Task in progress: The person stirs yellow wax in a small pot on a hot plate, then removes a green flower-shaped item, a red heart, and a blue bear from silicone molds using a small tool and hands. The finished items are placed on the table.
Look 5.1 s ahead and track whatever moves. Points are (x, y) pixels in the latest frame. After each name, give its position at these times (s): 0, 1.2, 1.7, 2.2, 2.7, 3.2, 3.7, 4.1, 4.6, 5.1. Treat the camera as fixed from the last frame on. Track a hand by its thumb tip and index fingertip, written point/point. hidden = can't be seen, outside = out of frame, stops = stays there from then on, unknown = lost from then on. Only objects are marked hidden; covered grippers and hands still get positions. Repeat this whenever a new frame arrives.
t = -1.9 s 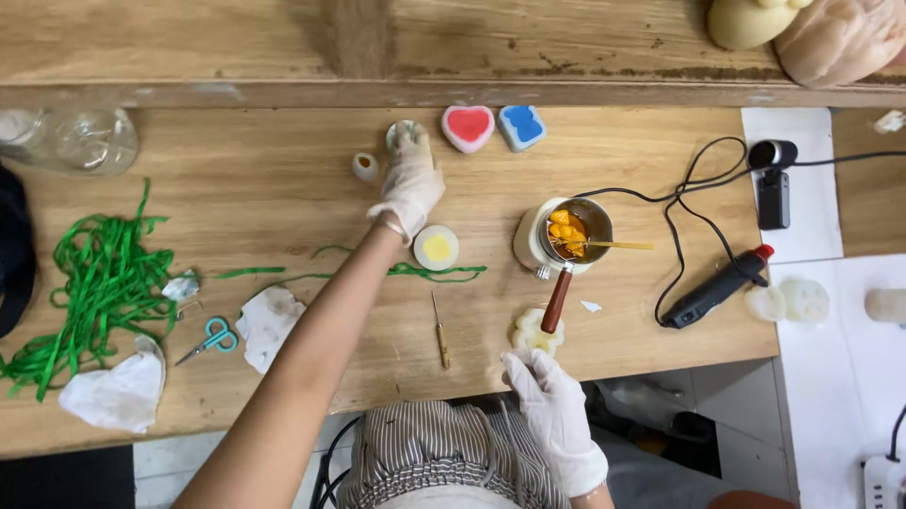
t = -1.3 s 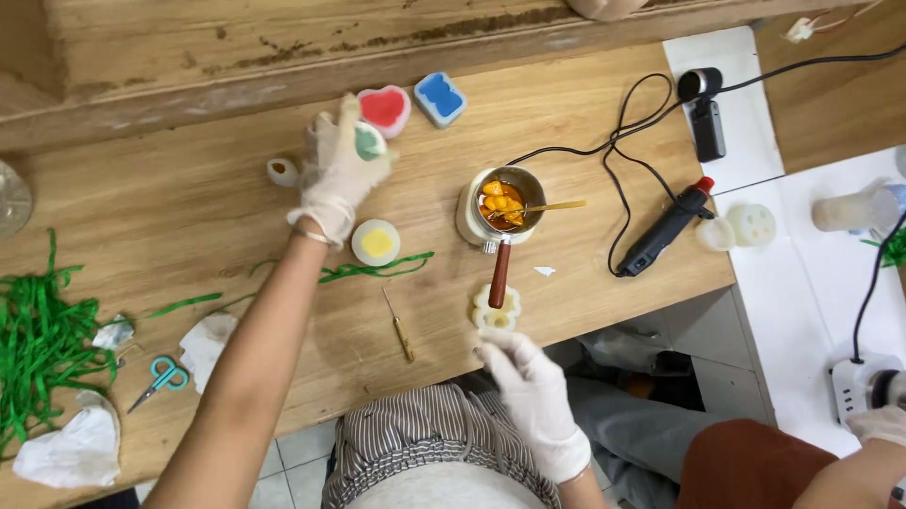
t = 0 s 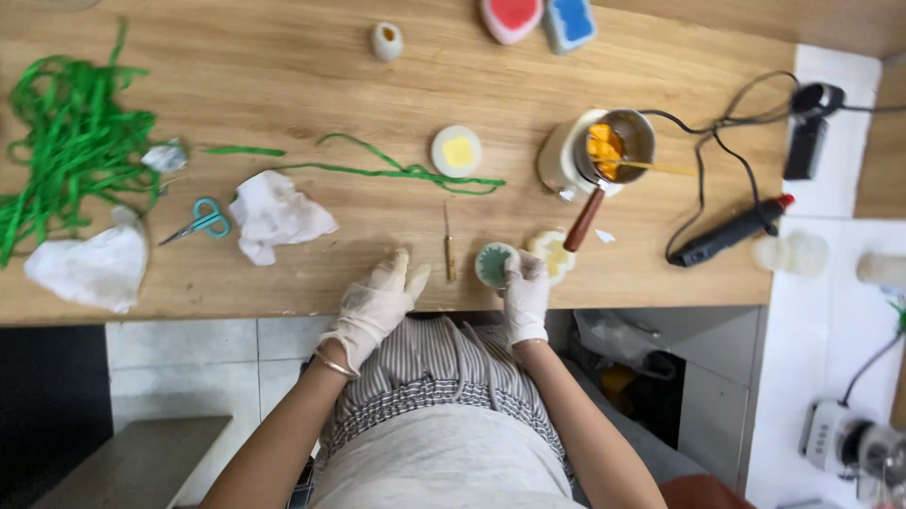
round white silicone mold with green wax flower: (495, 264) (525, 242) (525, 242) (525, 242) (525, 242) (525, 242) (502, 246) (573, 267) (689, 240) (692, 235)
wooden-handled needle tool: (449, 247) hidden hidden (714, 244) (739, 233) stops
clear cup of colored wax scraps: (883, 270) (883, 270) (883, 270) outside (905, 288) (619, 260) (615, 233) stops
small white scraper shard: (604, 236) (604, 236) (604, 236) (604, 236) (604, 236) (604, 236) (604, 236) (626, 209) (716, 231) (711, 242)
right hand: (516, 256)/(520, 252) (889, 315)/(880, 304) (881, 230)/(869, 245) outside (884, 288)/outside (611, 274)/(661, 238) (694, 259)/(705, 242) (610, 213)/(617, 196) (689, 228)/(684, 218) (685, 252)/(688, 237)

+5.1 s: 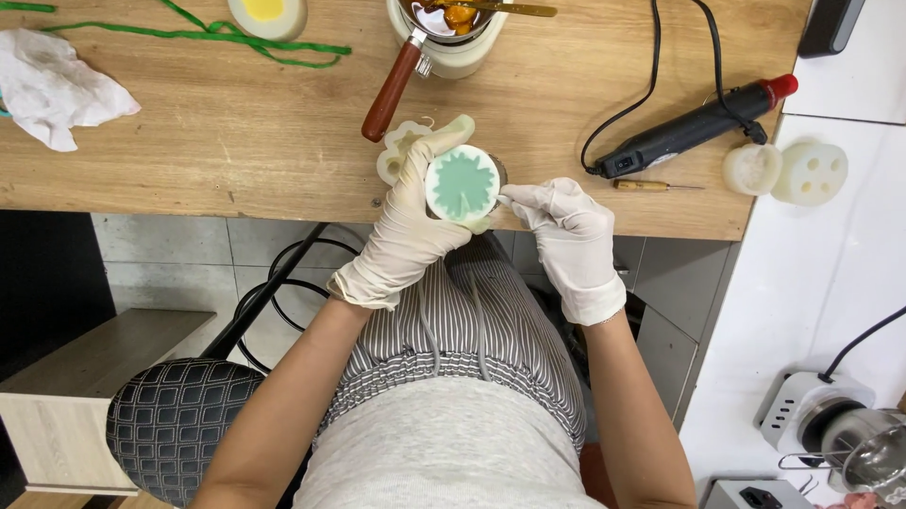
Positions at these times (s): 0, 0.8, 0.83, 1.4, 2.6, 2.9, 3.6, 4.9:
small white scraper shard: (504, 199) (503, 197) (503, 196) (494, 197) (487, 190) (503, 187) (482, 207) (498, 203)
left hand: (496, 223)/(468, 128) (489, 221)/(471, 127) (491, 221)/(472, 127) (482, 215)/(461, 124) (478, 194)/(441, 121) (468, 190)/(449, 137) (472, 202)/(433, 137) (487, 199)/(454, 152)
right hand: (510, 208)/(506, 187) (513, 198)/(506, 181) (513, 198)/(507, 180) (504, 202)/(498, 187) (491, 198)/(490, 190) (501, 197)/(511, 187) (482, 215)/(479, 208) (502, 206)/(495, 204)

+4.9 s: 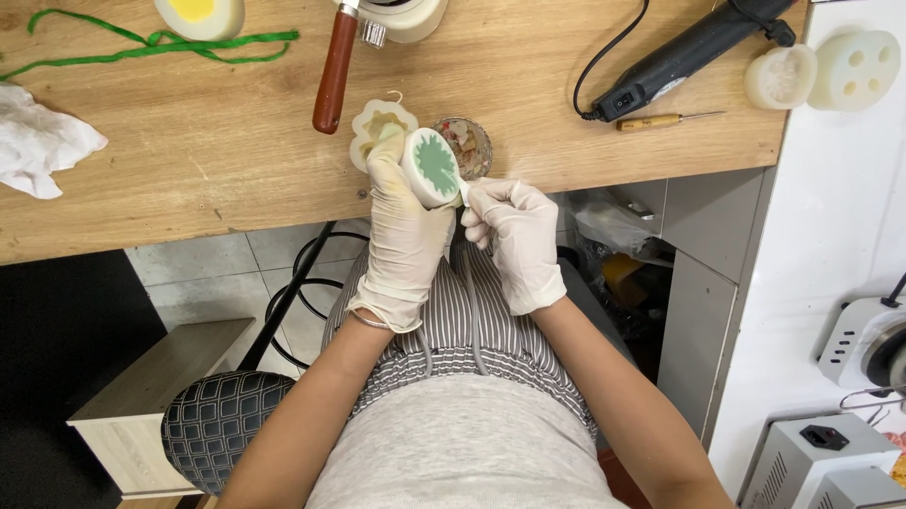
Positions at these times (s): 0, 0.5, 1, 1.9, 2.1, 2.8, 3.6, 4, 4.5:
small white scraper shard: (464, 191) (457, 193) (451, 186) (459, 196) (461, 193) (454, 197) (450, 197) (449, 201) (444, 202)
left hand: (457, 187)/(410, 144) (459, 186)/(414, 146) (459, 185)/(417, 146) (458, 192)/(392, 108) (457, 186)/(391, 104) (446, 180)/(384, 99) (453, 178)/(393, 127) (438, 175)/(393, 132) (444, 177)/(393, 133)
right hand: (475, 192)/(469, 190) (467, 194)/(460, 192) (462, 189)/(454, 183) (470, 203)/(461, 182) (473, 200)/(466, 179) (465, 201)/(458, 183) (462, 206)/(459, 188) (462, 203)/(453, 193) (458, 204)/(451, 194)

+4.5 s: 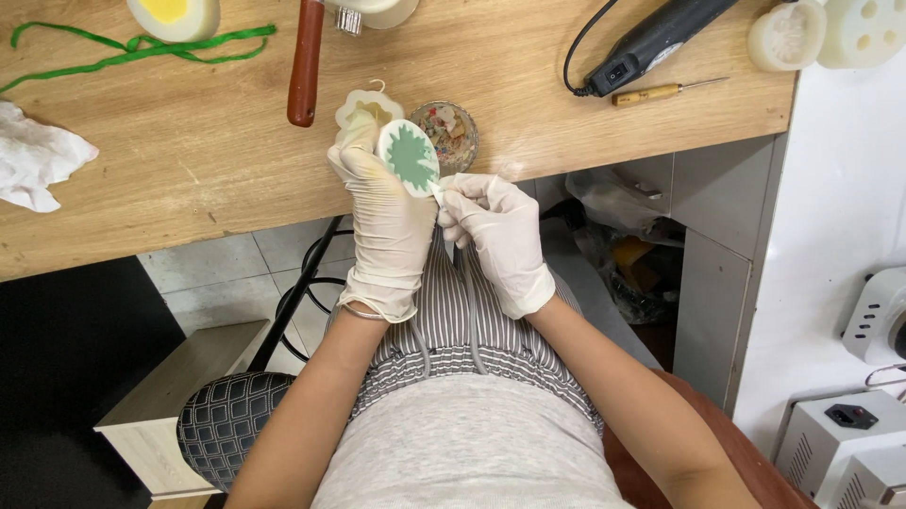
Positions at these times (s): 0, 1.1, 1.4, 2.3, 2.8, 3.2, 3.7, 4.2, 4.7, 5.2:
round white silicone mold with green wax flower: (409, 157) (419, 153) (411, 159) (404, 164) (414, 168) (418, 172) (420, 173) (437, 159) (413, 200) (411, 182)
small white scraper shard: (437, 194) (440, 164) (435, 167) (459, 157) (445, 151) (468, 117) (459, 145) (514, 65) (492, 67) (521, 71)
left hand: (436, 168)/(376, 126) (429, 159)/(387, 99) (448, 165)/(382, 120) (467, 177)/(392, 120) (464, 182)/(382, 135) (468, 204)/(394, 138) (464, 208)/(391, 135) (350, 130)/(414, 110) (438, 245)/(419, 152) (448, 208)/(400, 151)
right hand: (451, 195)/(444, 185) (449, 178)/(457, 164) (450, 179)/(458, 170) (460, 171)/(468, 165) (449, 160)/(465, 155) (466, 136)/(478, 133) (463, 155)/(475, 155) (518, 107)/(531, 71) (498, 70)/(501, 46) (514, 77)/(530, 71)

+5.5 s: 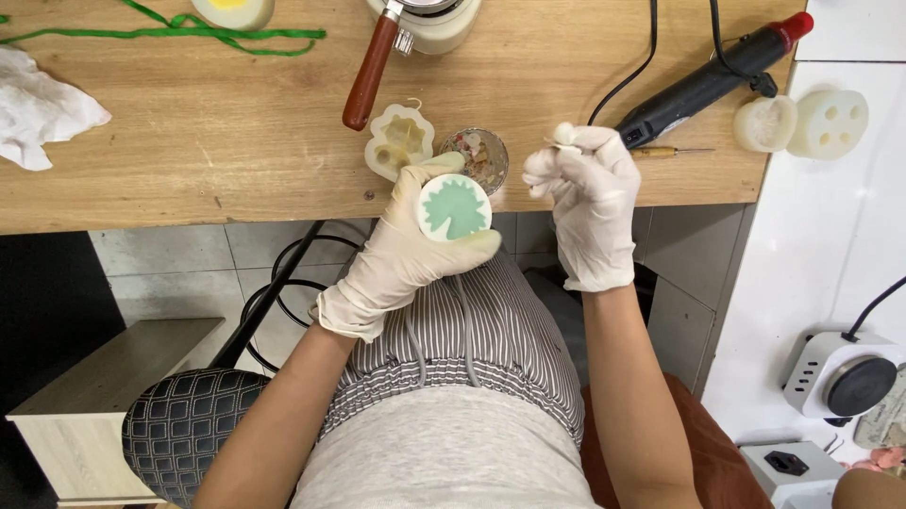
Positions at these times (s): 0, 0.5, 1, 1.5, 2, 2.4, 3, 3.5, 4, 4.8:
round white silicone mold with green wax flower: (454, 209) (465, 203) (457, 206) (447, 202) (440, 201) stops
small white scraper shard: (561, 146) (493, 169) (487, 180) (474, 175) (469, 175) (467, 177) (469, 186) (490, 162) (465, 194) (466, 182)
left hand: (490, 246)/(461, 168) (493, 247)/(480, 162) (496, 239)/(476, 182) (485, 234)/(467, 182) (480, 228)/(458, 178) (477, 222)/(450, 178) (477, 218)/(448, 174) (482, 212)/(436, 166) stops
right hand: (569, 144)/(563, 135) (505, 159)/(499, 153) (496, 165)/(490, 162) (483, 163)/(481, 158) (476, 166)/(474, 158) (477, 167)/(472, 161) (479, 177)/(473, 171) (496, 171)/(497, 157) (473, 202)/(474, 181) (472, 185)/(475, 166)

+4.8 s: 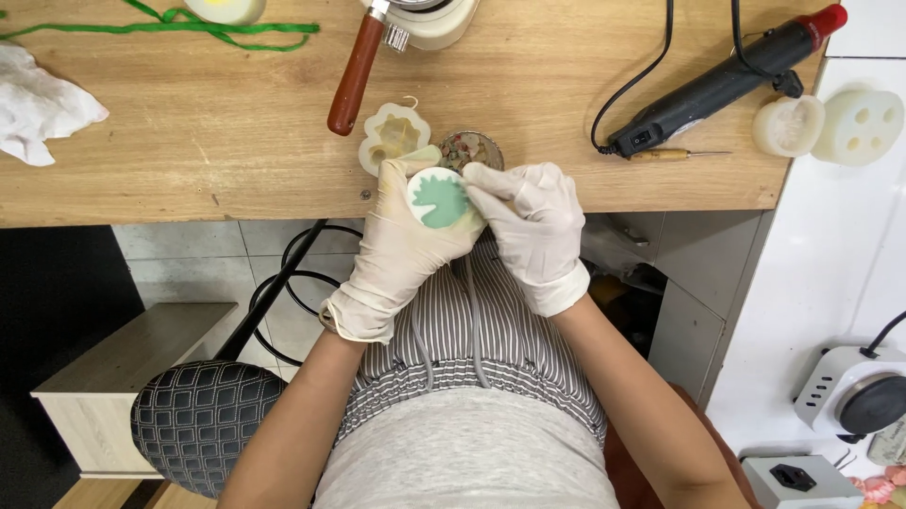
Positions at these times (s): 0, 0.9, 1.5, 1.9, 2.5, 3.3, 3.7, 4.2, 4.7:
round white silicone mold with green wax flower: (439, 198) (440, 203) (437, 199) (446, 203) (454, 227) (462, 202) (460, 221) (465, 200) (461, 224)
small white scraper shard: (466, 185) (479, 171) (541, 137) (538, 153) (530, 183) stops
left hand: (485, 220)/(430, 167) (484, 224)/(436, 169) (457, 211)/(425, 158) (425, 192)/(410, 148) (432, 177)/(460, 181) (424, 200)/(429, 158) (440, 179)/(468, 187) (423, 180)/(436, 161) (447, 177)/(467, 184)
right hand: (473, 186)/(476, 167) (478, 182)/(483, 171) (534, 142)/(547, 135) (529, 155)/(518, 145) (492, 199)/(456, 213) (507, 200)/(472, 194) (506, 194)/(473, 213) (492, 207)/(474, 198) (498, 200)/(463, 209)

